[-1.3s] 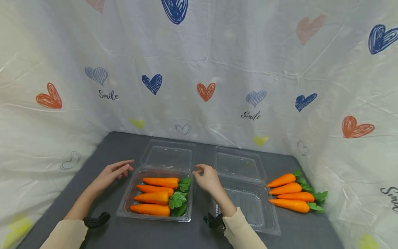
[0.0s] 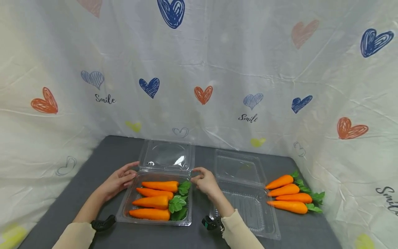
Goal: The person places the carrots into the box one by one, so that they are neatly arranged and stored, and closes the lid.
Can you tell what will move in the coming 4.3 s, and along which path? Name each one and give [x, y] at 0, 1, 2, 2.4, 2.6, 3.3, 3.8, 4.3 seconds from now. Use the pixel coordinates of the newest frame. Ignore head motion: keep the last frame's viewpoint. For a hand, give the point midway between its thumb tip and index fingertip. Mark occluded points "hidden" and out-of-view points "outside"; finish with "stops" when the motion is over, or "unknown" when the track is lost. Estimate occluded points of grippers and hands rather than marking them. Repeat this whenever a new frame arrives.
clear clamshell box packed with carrots: [159, 192] [157, 196] [153, 201] [155, 202] [155, 201] [161, 195] [162, 193] [163, 192]
right hand: [190, 176] [190, 178] [187, 191] [187, 201] [186, 205] [187, 210] [189, 208] [188, 207]

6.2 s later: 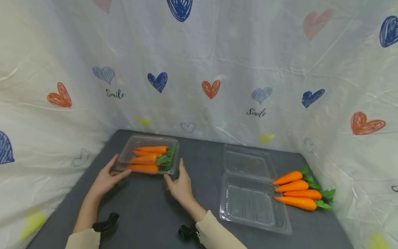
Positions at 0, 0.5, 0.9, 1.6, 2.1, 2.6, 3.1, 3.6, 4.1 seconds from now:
clear plastic clamshell box: [252, 190] [252, 190] [252, 190] [244, 188] [224, 182] stops
left hand: [121, 162] [147, 166] [216, 202] [223, 203] [203, 200] [200, 198] stops
right hand: [172, 167] [211, 182] [286, 200] [273, 216] [251, 208] [285, 204] [324, 201] [313, 205] [305, 208]

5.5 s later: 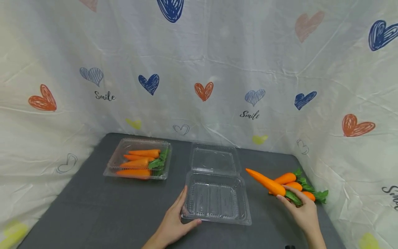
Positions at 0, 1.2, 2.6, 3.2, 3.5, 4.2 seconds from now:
orange carrot with green leaves: [271, 185] [213, 187] stops
dark orange carrot with green leaves: [308, 196] [308, 196] [308, 196] [300, 197] stops
right hand: [280, 190] [221, 188] [280, 189] [314, 192] [315, 195] [307, 201]

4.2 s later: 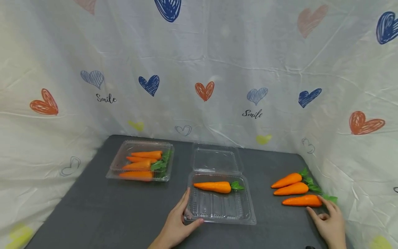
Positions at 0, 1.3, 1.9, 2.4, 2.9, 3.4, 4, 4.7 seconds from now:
dark orange carrot with green leaves: [307, 201] [292, 197] [236, 186] [218, 192] [216, 198] stops
right hand: [313, 202] [296, 199] [241, 189] [223, 193] [221, 198] [222, 196] [236, 190] [275, 188]

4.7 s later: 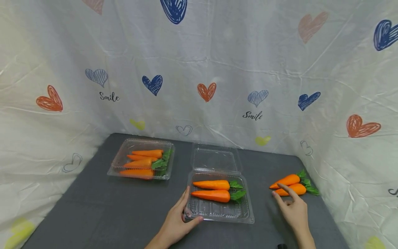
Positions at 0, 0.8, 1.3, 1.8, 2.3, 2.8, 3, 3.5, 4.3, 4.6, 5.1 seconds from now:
orange carrot with green leaves: [295, 190] [293, 190] [291, 190] [289, 193] [287, 193] [288, 194] [285, 194] [265, 187] [217, 196] [217, 198] [217, 203]
right hand: [274, 188] [305, 186] [298, 191] [292, 192] [292, 193] [292, 196] [290, 196] [269, 190] [222, 197] [222, 199] [222, 205]

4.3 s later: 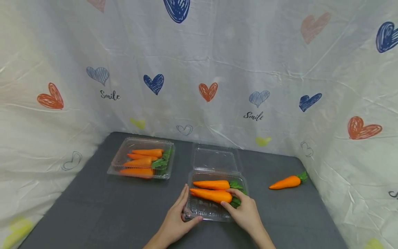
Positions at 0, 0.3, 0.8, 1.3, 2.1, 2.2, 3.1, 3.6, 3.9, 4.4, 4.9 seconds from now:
orange carrot with green leaves: [217, 196] [217, 198] [217, 203] [216, 208] stops
orange carrot with green leaves: [289, 182] [289, 182] [289, 182] [289, 182] [289, 182] [289, 182] [289, 183] [286, 186] [283, 184] [277, 180] [249, 179]
right hand: [222, 197] [222, 199] [222, 205] [221, 209] [260, 187] [270, 184] [295, 180] [289, 184] [288, 185] [282, 183] [253, 183]

